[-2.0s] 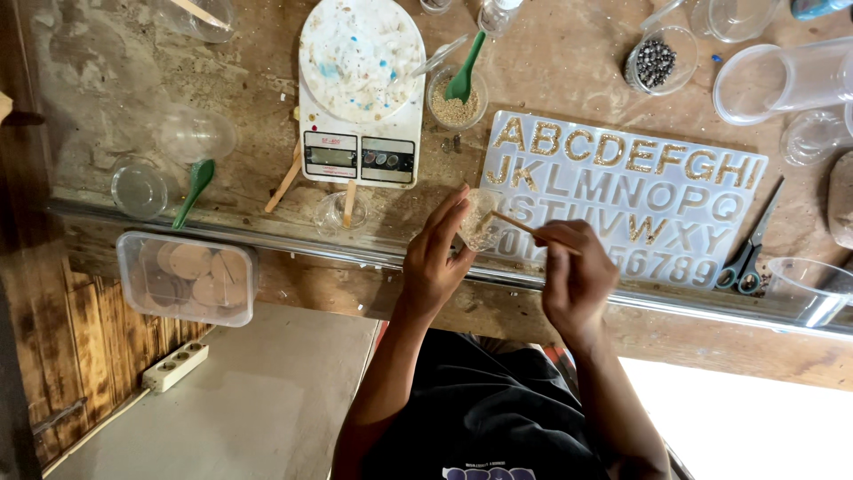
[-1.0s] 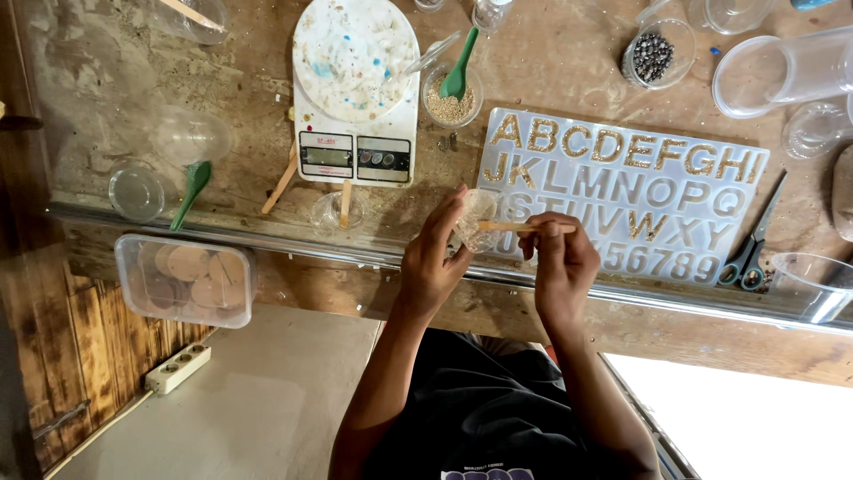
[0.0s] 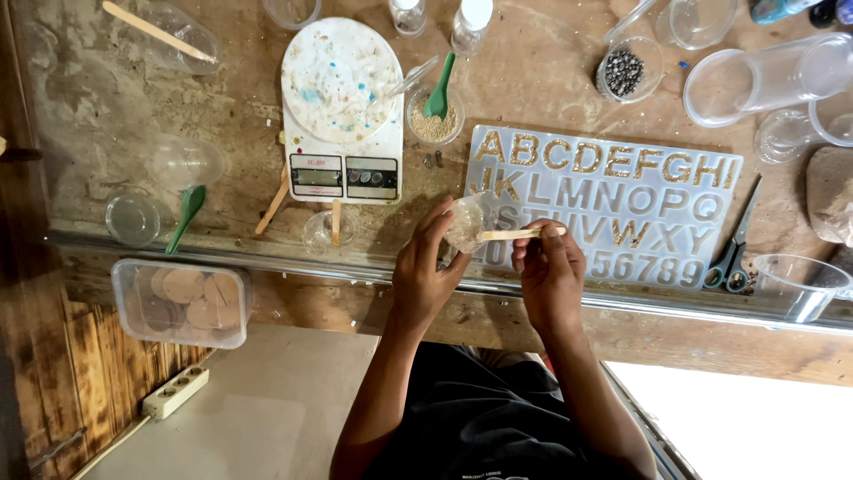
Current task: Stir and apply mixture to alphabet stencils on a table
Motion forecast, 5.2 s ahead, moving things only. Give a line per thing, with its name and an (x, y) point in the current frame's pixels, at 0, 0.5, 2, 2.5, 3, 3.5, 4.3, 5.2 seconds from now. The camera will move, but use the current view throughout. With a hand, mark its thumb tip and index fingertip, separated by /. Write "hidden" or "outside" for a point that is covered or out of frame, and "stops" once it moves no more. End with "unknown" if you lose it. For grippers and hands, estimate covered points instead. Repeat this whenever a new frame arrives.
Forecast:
clear plastic cup of gold mixture: (469, 223) (476, 209) (486, 199) (469, 197) (442, 222) stops
wooden stirring stick: (518, 233) (538, 199) (537, 203) (537, 201) (522, 197) (521, 197) (517, 196) (510, 195)
left hand: (470, 235)/(455, 214) (462, 231)/(467, 204) (477, 217)/(487, 185) (467, 222)/(452, 186) (455, 241)/(414, 211) stops
right hand: (550, 229)/(532, 230) (558, 203)/(545, 194) (557, 207)/(547, 200) (559, 209)/(549, 200) (534, 206)/(528, 196) (530, 207)/(524, 197) (525, 207)/(520, 198) (509, 209)/(504, 200)

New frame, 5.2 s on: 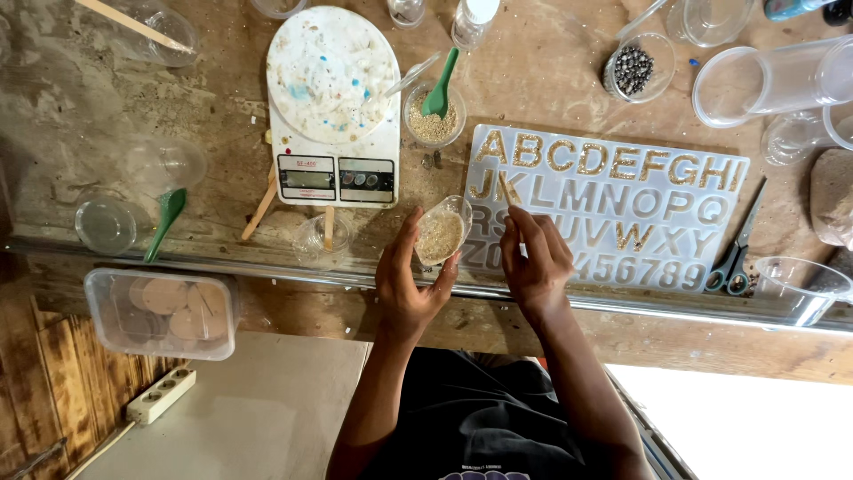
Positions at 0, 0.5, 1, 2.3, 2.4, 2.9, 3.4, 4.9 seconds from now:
wooden stirring stick: (513, 201) (511, 202) (514, 202) (514, 208) (520, 206) (538, 211) (527, 248) (529, 211)
right hand: (511, 215)/(507, 206) (511, 218)/(503, 210) (515, 218)/(511, 210) (521, 219)/(515, 213) (525, 224)/(520, 216) (546, 224)/(546, 215) (561, 262)/(540, 255) (541, 224)/(531, 220)

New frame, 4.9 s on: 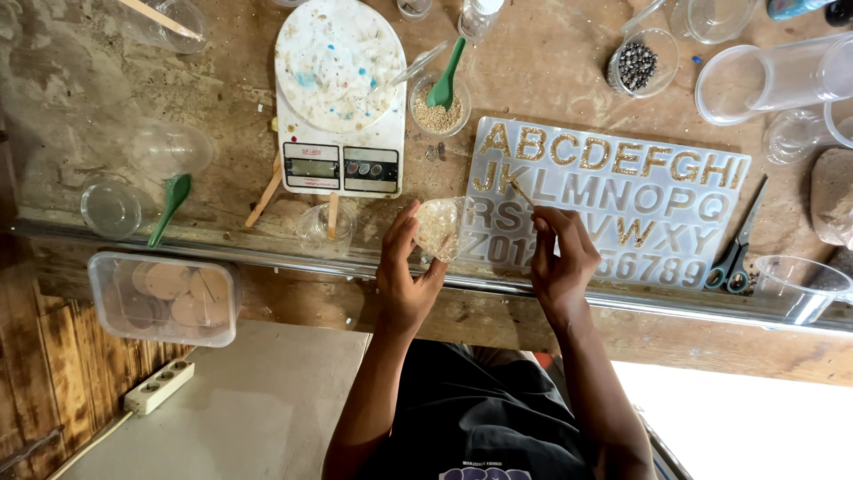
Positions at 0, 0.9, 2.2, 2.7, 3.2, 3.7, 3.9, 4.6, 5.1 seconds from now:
clear plastic cup of gold mixture: (448, 228) (474, 252) (479, 245) (484, 237) (458, 210) (453, 208) stops
wooden stirring stick: (532, 203) (532, 270) (510, 263) (515, 256) (572, 209) (561, 191) (559, 191) (549, 191) (546, 192)
left hand: (445, 239)/(412, 221) (474, 264)/(459, 229) (468, 256)/(464, 230) (477, 256)/(466, 218) (457, 230)/(434, 197) stops
right hand: (543, 216)/(534, 212) (555, 290)/(540, 279) (537, 261)/(513, 261) (549, 252)/(529, 254) (600, 210)/(579, 206) (580, 192)/(568, 188) (577, 192)/(568, 189) (561, 193)/(558, 193) (556, 195)/(552, 197)

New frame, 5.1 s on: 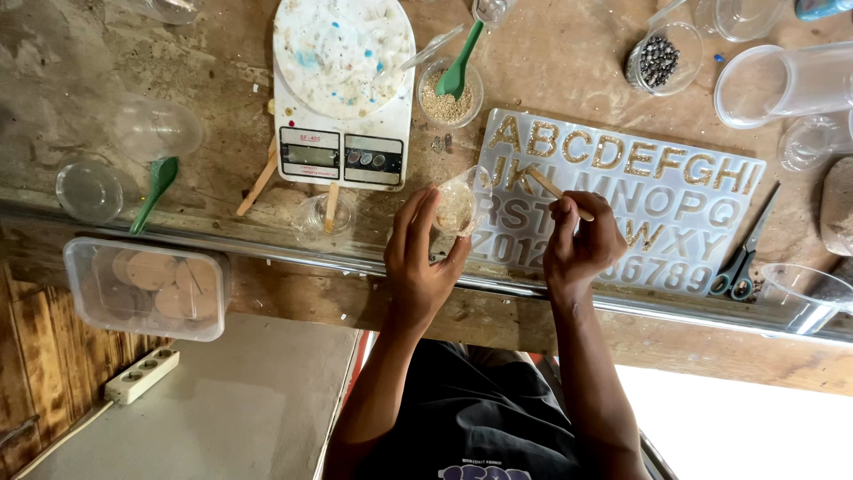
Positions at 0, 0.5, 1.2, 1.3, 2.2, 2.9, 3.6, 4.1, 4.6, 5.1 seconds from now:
wooden stirring stick: (560, 193) (560, 194) (563, 196) (564, 196) (562, 197) (564, 198) (563, 195) (571, 192) (569, 178) (559, 181)
right hand: (571, 197)/(565, 198) (571, 198)/(566, 201) (575, 203)/(567, 200) (575, 203)/(567, 200) (575, 204)/(566, 201) (580, 205)/(569, 202) (581, 204)/(570, 199) (592, 198)/(581, 193) (586, 174)/(577, 176) (571, 176)/(563, 179)

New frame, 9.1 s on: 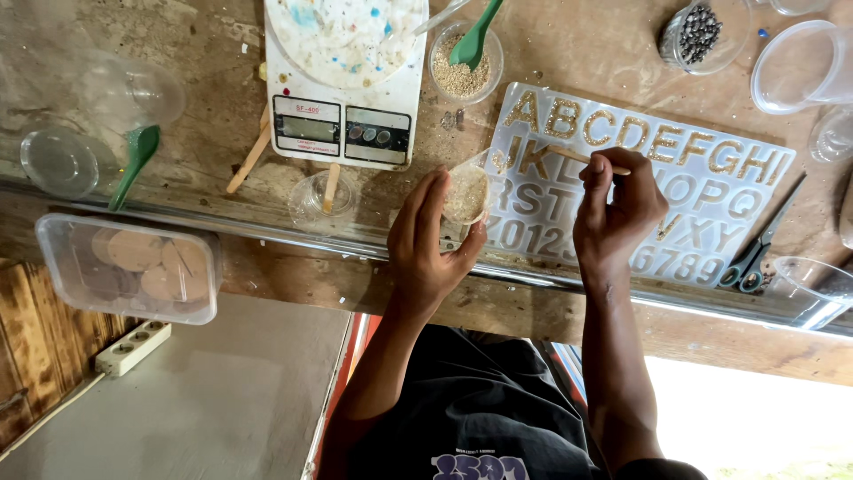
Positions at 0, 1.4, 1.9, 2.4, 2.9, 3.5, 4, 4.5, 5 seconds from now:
clear plastic cup of gold mixture: (471, 188) (472, 188) (471, 189) (470, 189) (469, 189) (465, 199) (462, 207) (458, 201) (461, 197)
wooden stirring stick: (588, 160) (585, 161) (594, 165) (589, 162) (614, 168) (619, 204) (602, 230) (558, 182) (557, 180)
right hand: (606, 154)/(597, 158) (599, 156)/(590, 158) (612, 163)/(604, 162) (607, 156)/(597, 160) (636, 166)/(624, 166) (668, 207)/(637, 203) (627, 244)/(606, 234) (570, 194)/(561, 185) (559, 195)/(554, 188)

